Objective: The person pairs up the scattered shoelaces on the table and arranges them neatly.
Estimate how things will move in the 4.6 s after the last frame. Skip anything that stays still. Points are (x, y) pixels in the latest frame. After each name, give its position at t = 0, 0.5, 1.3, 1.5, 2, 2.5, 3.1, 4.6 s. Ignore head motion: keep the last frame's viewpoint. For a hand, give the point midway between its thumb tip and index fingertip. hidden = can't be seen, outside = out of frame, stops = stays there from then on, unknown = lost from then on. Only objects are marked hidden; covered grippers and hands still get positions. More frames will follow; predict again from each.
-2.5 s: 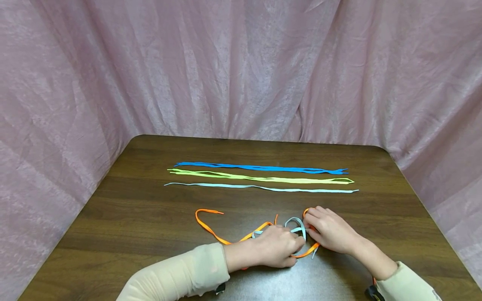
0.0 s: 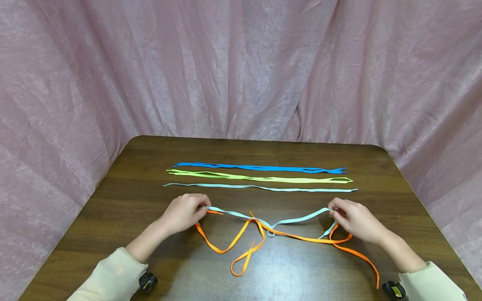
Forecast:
light blue shoelace: (272, 227) (265, 220) (261, 203) (260, 199) (259, 198) (259, 198) (260, 190) (260, 190)
left hand: (206, 208) (189, 203) (172, 198) (167, 195) (160, 190) (160, 190) (162, 183) (167, 184)
right hand: (327, 212) (333, 209) (345, 204) (347, 203) (353, 203) (354, 202) (354, 195) (349, 193)

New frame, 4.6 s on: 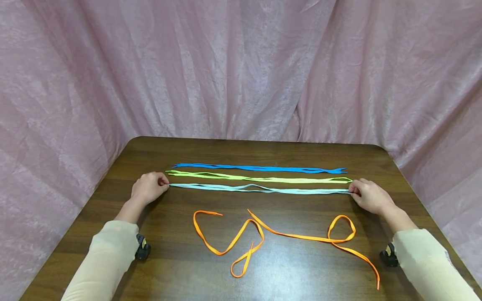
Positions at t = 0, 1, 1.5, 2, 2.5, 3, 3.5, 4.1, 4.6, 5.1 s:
orange shoelace: (324, 239) (324, 239) (324, 239) (324, 239) (324, 239) (324, 239) (322, 238) (311, 222) (295, 216) (276, 210)
left hand: (166, 185) (199, 188) (233, 195) (258, 209) (259, 219) (254, 219) (256, 216) (245, 211) (212, 203) (185, 198)
right hand: (348, 194) (342, 203) (339, 209) (340, 220) (342, 237) (338, 250) (341, 245) (339, 225) (339, 214) (343, 209)

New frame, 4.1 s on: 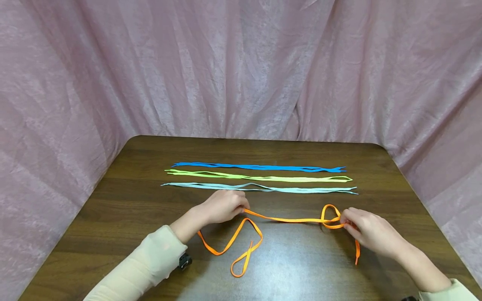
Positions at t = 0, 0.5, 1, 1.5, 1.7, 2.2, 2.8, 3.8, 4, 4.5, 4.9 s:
orange shoelace: (310, 221) (294, 215) (275, 209) (264, 202) (261, 201) (258, 200) stops
left hand: (244, 210) (211, 203) (184, 197) (171, 195) (167, 195) (162, 193) (161, 192) (160, 195) (161, 195) (161, 194) (169, 194)
right hand: (338, 224) (338, 213) (342, 208) (341, 207) (342, 206) (348, 205) (349, 202) (347, 202) (347, 202) (345, 203) (331, 201)

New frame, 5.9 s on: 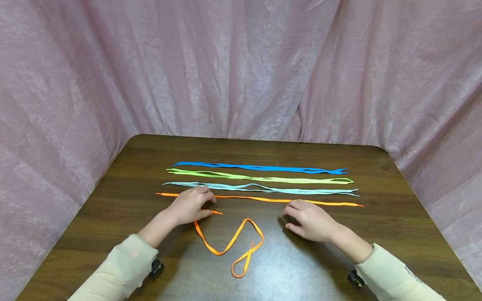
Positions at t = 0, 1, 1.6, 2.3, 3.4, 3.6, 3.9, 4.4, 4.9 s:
orange shoelace: (246, 220) (246, 221) (245, 227) (251, 217) (260, 204) stops
left hand: (212, 207) (214, 209) (206, 202) (187, 203) (176, 201) (172, 201) (166, 201) (162, 199) (159, 197)
right hand: (281, 220) (248, 218) (249, 219) (267, 211) (296, 205) (300, 205) (311, 205) (326, 206) (342, 208)

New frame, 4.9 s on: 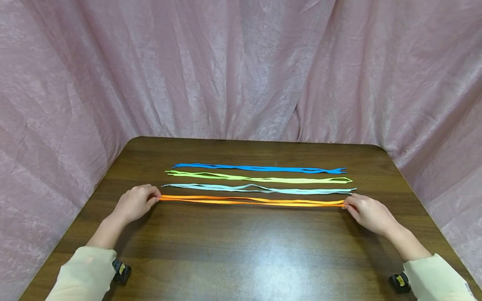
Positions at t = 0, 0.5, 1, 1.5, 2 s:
right hand: (341, 208) (350, 208) stops

